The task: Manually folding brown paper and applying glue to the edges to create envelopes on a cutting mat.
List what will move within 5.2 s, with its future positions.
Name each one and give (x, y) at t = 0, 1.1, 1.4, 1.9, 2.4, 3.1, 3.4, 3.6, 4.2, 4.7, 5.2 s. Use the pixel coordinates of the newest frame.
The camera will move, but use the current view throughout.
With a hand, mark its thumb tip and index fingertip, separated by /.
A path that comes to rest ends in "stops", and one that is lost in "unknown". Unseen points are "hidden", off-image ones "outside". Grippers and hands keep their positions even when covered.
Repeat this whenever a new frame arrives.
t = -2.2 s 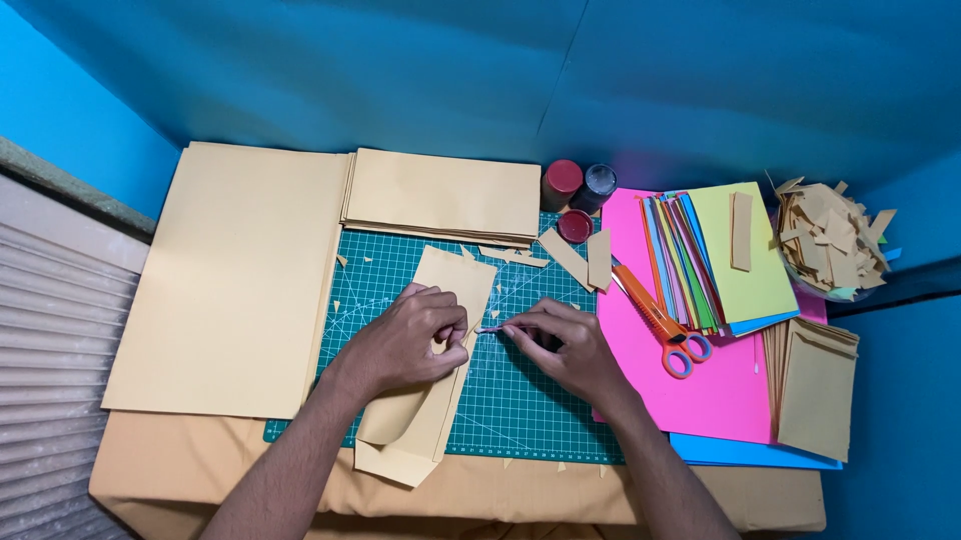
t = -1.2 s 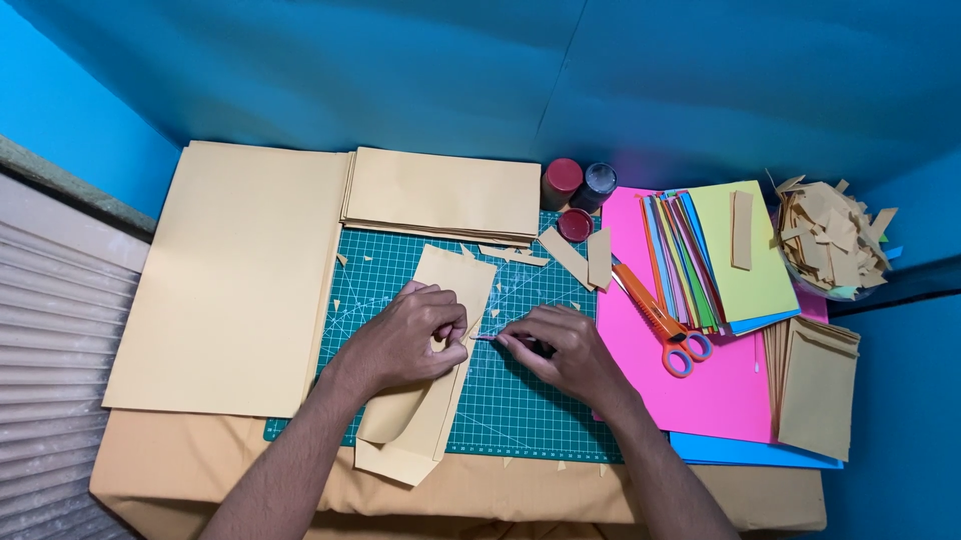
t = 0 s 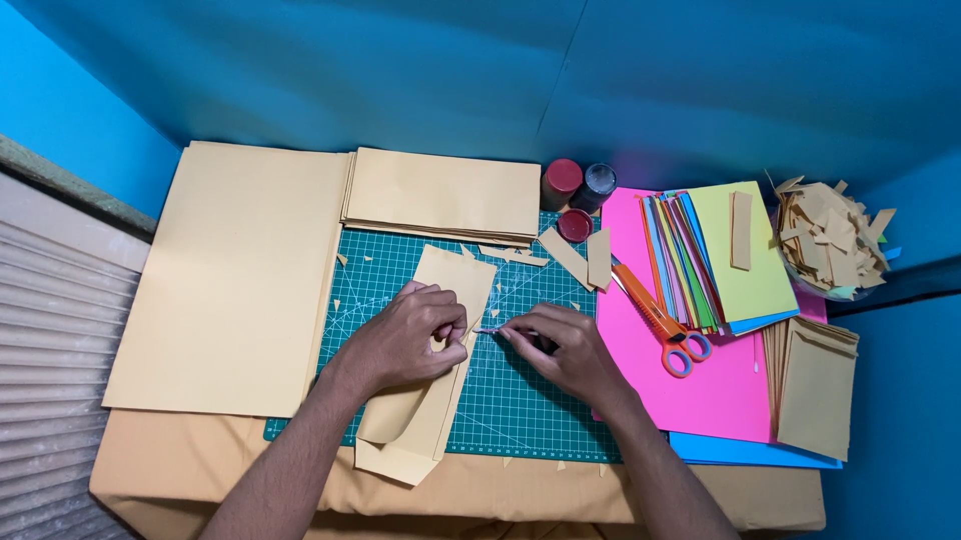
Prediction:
pink cotton swab: (502, 330) (498, 345) (501, 336) (493, 354) (497, 345) (496, 347) (494, 351) (488, 363) (488, 365) (531, 346) (536, 340)
left hand: (462, 343)/(446, 348) (462, 341)/(446, 348) (463, 341)/(447, 348) (461, 343)/(446, 348) (462, 342)/(445, 347) (462, 342)/(446, 347) (463, 342)/(445, 347) (462, 342)/(446, 347) (462, 341)/(446, 348) (473, 321)/(471, 316) (476, 380)/(472, 327)
right hand: (508, 330)/(502, 330) (502, 339)/(496, 339) (505, 334)/(499, 334) (494, 352)/(490, 352) (498, 345)/(494, 345) (498, 346)/(493, 346) (494, 350)/(490, 350) (491, 360)/(487, 362) (491, 362)/(488, 364) (530, 343)/(528, 344) (537, 336)/(532, 338)

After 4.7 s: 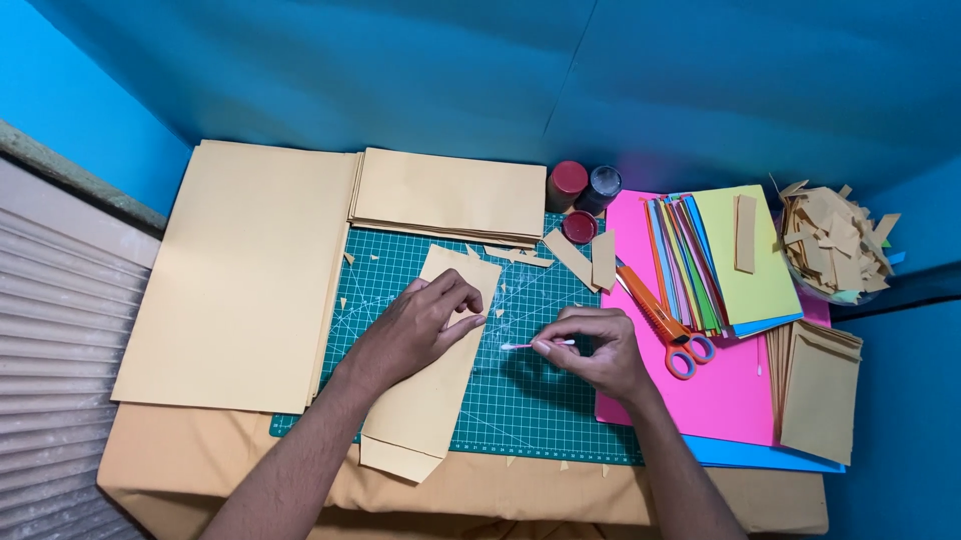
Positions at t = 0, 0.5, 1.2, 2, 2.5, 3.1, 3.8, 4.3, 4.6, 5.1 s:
brown paper envelope: (432, 368) (431, 368) (431, 368) (438, 357) (441, 348) stops
pink cotton swab: (536, 345) (541, 339) (543, 334) (542, 326) (508, 352) (501, 351) (494, 363) (497, 359) (496, 362) (495, 368)
left hand: (479, 320)/(477, 315) (481, 379)/(477, 326) (483, 399)/(480, 321) (447, 446)/(457, 399) (417, 377)/(418, 370) (451, 407)/(430, 369) stops
right hand: (535, 342)/(533, 344) (542, 336)/(537, 338) (544, 331)/(539, 332) (545, 328)/(540, 324) (514, 356)/(508, 348) (502, 360)/(496, 346) (496, 371)/(491, 361) (497, 366)/(494, 357) (497, 372)/(492, 361) (496, 376)/(491, 368)

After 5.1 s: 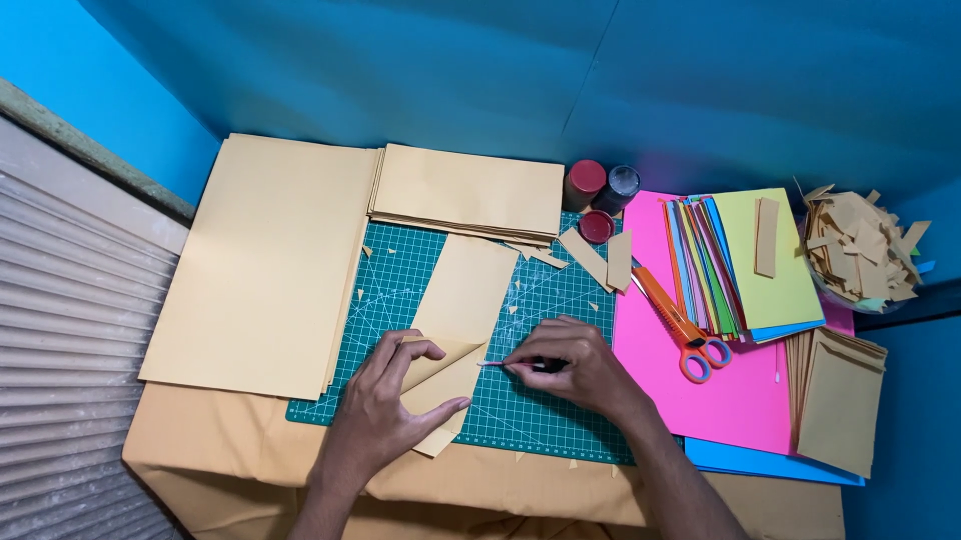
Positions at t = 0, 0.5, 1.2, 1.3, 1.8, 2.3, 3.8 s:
pink cotton swab: (506, 363) (505, 367) (522, 358) (529, 345) (507, 358) (491, 378) (498, 374)
left hand: (463, 404)/(438, 359) (463, 405)/(440, 361) (454, 397)/(446, 362) (411, 411)/(448, 355) (440, 398)/(463, 378) (450, 396)/(462, 378) (446, 382)/(453, 363)
right hand: (507, 371)/(502, 363) (503, 373)/(500, 364) (521, 364)/(516, 356) (529, 348)/(525, 340) (513, 362)/(504, 356) (500, 382)/(479, 367) (506, 390)/(500, 370)

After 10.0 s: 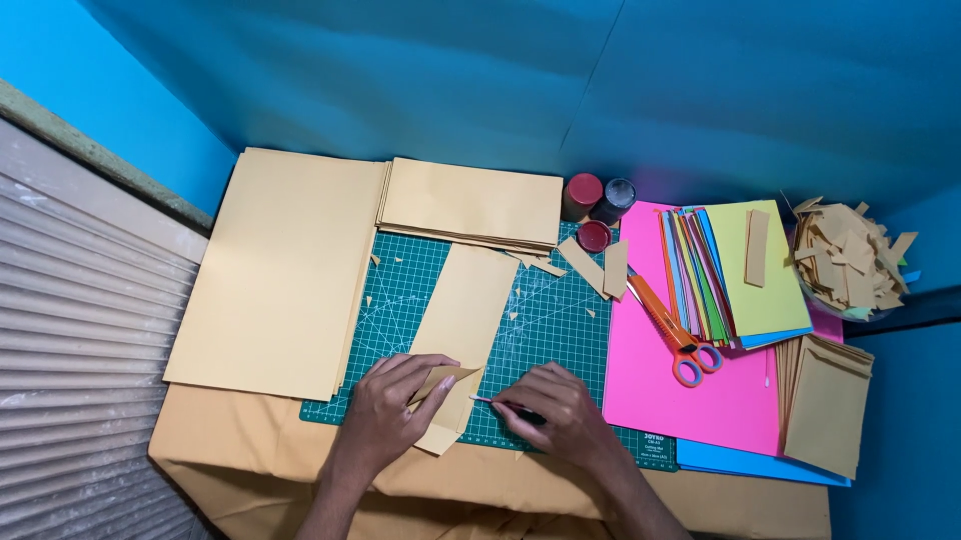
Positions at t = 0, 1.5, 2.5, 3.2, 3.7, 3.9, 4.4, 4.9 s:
pink cotton swab: (495, 402) (487, 426) (487, 428) (512, 398) (534, 373) (535, 372) (536, 368) (591, 311)
left hand: (449, 384)/(453, 368) (450, 384)/(453, 367) (451, 384)/(453, 369) (460, 402)/(463, 381) (474, 370)/(471, 357) (483, 392)/(471, 363) (481, 443)/(470, 365) (455, 335)/(439, 350)
right hand: (497, 410)/(496, 401) (483, 431)/(484, 423) (482, 431)/(481, 422) (507, 402)/(505, 396) (531, 377)/(528, 371) (532, 375)/(530, 369) (533, 371)/(531, 366) (595, 316)/(592, 307)

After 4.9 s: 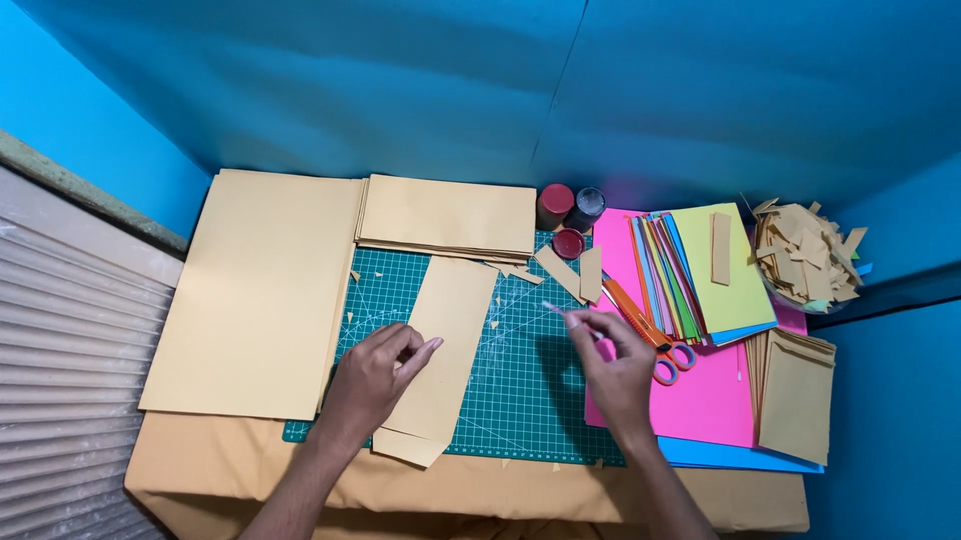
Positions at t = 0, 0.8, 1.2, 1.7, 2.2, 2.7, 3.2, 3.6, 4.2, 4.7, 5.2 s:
brown paper envelope: (437, 359) (434, 357) (428, 356) (442, 349) (449, 360) (449, 350) (452, 346) stops
pink cotton swab: (568, 316) (608, 206) hidden hidden hidden hidden hidden hidden hidden hidden hidden
left hand: (436, 347)/(421, 363) (478, 313)/(423, 247) (447, 297)/(413, 247) (484, 278)/(476, 245) (499, 269)/(499, 259) (478, 260)/(479, 256) (481, 264)/(481, 259) stops
right hand: (572, 321)/(569, 313) (610, 207)/(606, 207) (565, 245)/(561, 237) (519, 272)/(513, 269) (515, 277)/(511, 276) (512, 280)/(511, 278) (510, 281)/(505, 276) stops

